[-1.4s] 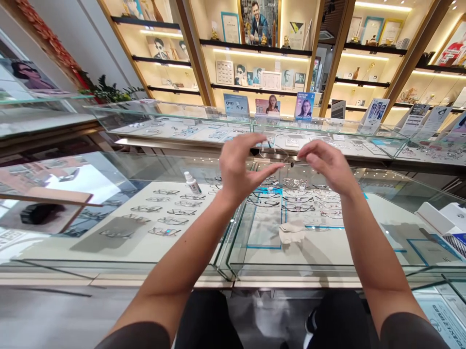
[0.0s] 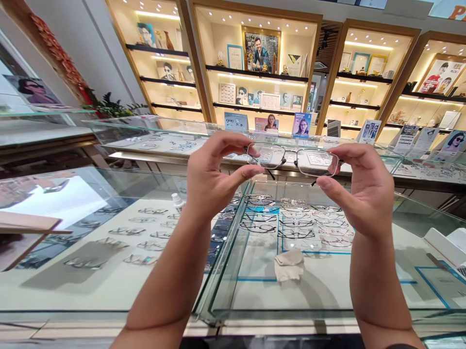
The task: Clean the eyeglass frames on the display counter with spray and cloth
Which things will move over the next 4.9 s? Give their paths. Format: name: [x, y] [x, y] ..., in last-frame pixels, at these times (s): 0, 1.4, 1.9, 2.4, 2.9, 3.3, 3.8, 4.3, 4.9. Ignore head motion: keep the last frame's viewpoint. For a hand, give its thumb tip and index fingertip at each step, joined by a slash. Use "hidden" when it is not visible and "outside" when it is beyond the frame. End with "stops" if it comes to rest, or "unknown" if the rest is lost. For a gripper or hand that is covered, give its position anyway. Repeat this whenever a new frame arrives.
thin metal eyeglasses with black temple tips: [291, 159] [295, 150] [295, 153] [294, 152] [294, 151] [294, 150] [294, 149] [295, 152] [289, 147]
left hand: [265, 168]/[255, 145] [269, 163]/[256, 135] [269, 163]/[256, 140] [267, 161]/[256, 136] [270, 166]/[254, 136] [267, 165]/[253, 135] [272, 160]/[256, 135] [277, 164]/[256, 141] [276, 160]/[252, 131]
right hand: [315, 177]/[327, 154] [318, 164]/[326, 144] [319, 163]/[322, 144] [319, 163]/[322, 145] [319, 164]/[323, 143] [320, 162]/[323, 144] [320, 163]/[325, 143] [321, 162]/[322, 144] [308, 164]/[317, 142]

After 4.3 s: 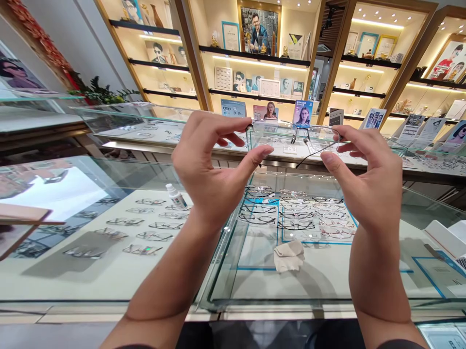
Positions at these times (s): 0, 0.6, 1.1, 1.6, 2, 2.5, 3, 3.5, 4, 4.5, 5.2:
thin metal eyeglasses with black temple tips: [296, 139] [289, 133] [281, 132] [269, 144] [264, 142] [278, 126] [279, 125] [277, 126] [275, 126] [283, 131] [285, 132]
left hand: [276, 152]/[253, 125] [276, 148]/[248, 115] [273, 147]/[235, 115] [274, 151]/[231, 112] [271, 145]/[220, 101] [267, 144]/[225, 104] [266, 144]/[221, 104] [268, 146]/[219, 106] [265, 162]/[214, 110] [270, 149]/[227, 109] [268, 148]/[234, 108]
right hand: [324, 150]/[326, 131] [311, 153]/[321, 128] [312, 149]/[318, 126] [311, 145]/[311, 134] [289, 163]/[296, 153] [310, 151]/[320, 135] [311, 150]/[322, 132] [310, 150]/[325, 133] [328, 143]/[327, 130] [344, 138]/[325, 124] [345, 139]/[324, 125]

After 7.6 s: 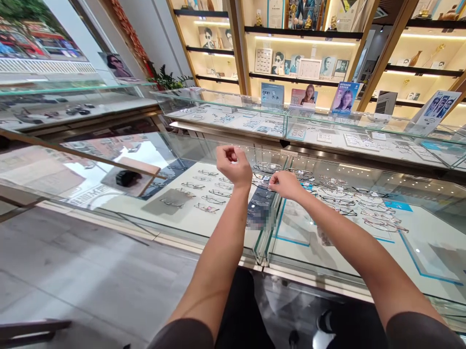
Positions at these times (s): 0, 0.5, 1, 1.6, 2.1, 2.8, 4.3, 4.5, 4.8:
thin metal eyeglasses with black temple tips: [265, 184] [258, 190] [261, 193] stops
thin rose-gold wire eyeglasses: hidden hidden [267, 179] [265, 178] [270, 174] [323, 171] [321, 174] stops
left hand: [235, 147]/[236, 152] [244, 147]/[245, 152] [261, 158]/[259, 160] [260, 183]/[261, 179] [268, 172]/[265, 174] [325, 178]/[316, 179] [319, 177]/[314, 181] [323, 181]/[318, 184] [321, 177]/[315, 181]
right hand: [271, 185]/[272, 189] [263, 190]/[262, 194] [295, 183]/[299, 186] [321, 180]/[326, 187] [320, 179]/[325, 186] [319, 178]/[321, 182] [328, 173]/[342, 167] [325, 175]/[340, 166] [334, 179]/[340, 166]

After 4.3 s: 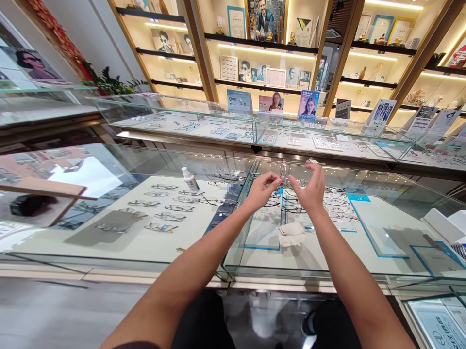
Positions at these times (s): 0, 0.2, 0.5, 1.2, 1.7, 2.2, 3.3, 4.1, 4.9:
thin rose-gold wire eyeglasses: [285, 175] [285, 177] [285, 178] [279, 179] [279, 181] [301, 172] [304, 170] [287, 171] [278, 178]
small white spray bottle: [190, 180] [190, 180] [190, 180] [190, 180] [190, 180] [190, 180] [235, 155] [258, 174] [252, 174]
left hand: [283, 179]/[280, 183] [286, 182]/[283, 185] [283, 178]/[281, 183] [279, 174]/[277, 177] [274, 171]/[271, 167] [203, 163]/[179, 163] [229, 147]/[232, 151] [252, 154]/[263, 177] [247, 157]/[255, 185]
right hand: [291, 174]/[304, 167] [289, 176]/[302, 166] [298, 180]/[302, 167] [283, 186]/[282, 175] [278, 182]/[278, 175] [286, 177]/[287, 170] [290, 173]/[290, 167] [283, 179]/[279, 175] [276, 188]/[269, 186]

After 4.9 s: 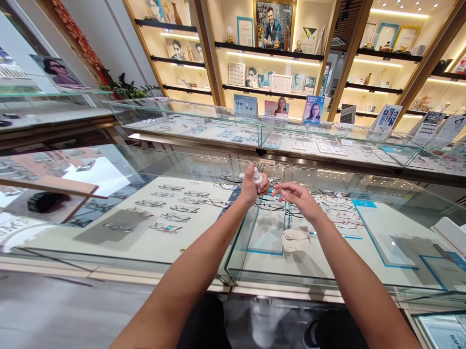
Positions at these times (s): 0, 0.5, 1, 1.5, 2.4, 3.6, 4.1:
thin rose-gold wire eyeglasses: [282, 181] [278, 183] [287, 176] [292, 176] [295, 174] [309, 173] [306, 176]
small white spray bottle: [257, 177] [259, 179] [255, 176] [196, 173] hidden [191, 182] [191, 182]
beige cleaning cloth: [296, 239] [296, 239] [296, 239] [296, 239] [296, 239] [286, 192] [295, 190]
left hand: [253, 160]/[259, 188] [268, 170]/[262, 191] [262, 169]/[255, 185] [204, 173]/[199, 170] [199, 164]/[173, 153] [279, 183]/[271, 185] [288, 182]/[283, 193]
right hand: [280, 192]/[273, 189] [279, 193]/[272, 190] [287, 183]/[279, 180] [290, 181]/[285, 178] [293, 177]/[289, 175] [306, 174]/[302, 172] [301, 180]/[297, 177]

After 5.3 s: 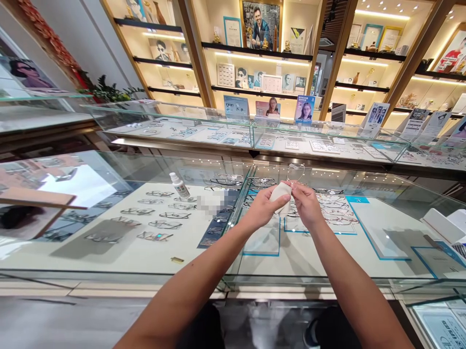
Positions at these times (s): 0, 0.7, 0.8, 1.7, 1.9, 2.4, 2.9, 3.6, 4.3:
thin rose-gold wire eyeglasses: [293, 180] [293, 180] [294, 179] [282, 188] [282, 189] [280, 191] [276, 196] [298, 178] [293, 180]
beige cleaning cloth: [280, 194] [285, 194] [282, 191] [274, 184] [275, 184] [272, 187] [269, 190] [278, 218] [288, 241]
left hand: [294, 195]/[290, 195] [283, 183]/[287, 198] [277, 179]/[285, 192] [275, 180]/[278, 189] [283, 192]/[280, 187] [274, 181]/[275, 191] [275, 182]/[272, 191] [294, 215]/[282, 208] [278, 193]/[275, 194]
right hand: [290, 184]/[283, 185] [294, 180]/[289, 183] [295, 180]/[289, 183] [276, 192]/[275, 200] [278, 192]/[276, 201] [279, 193]/[275, 203] [272, 201]/[268, 210] [300, 178]/[294, 185] [297, 179]/[291, 187]

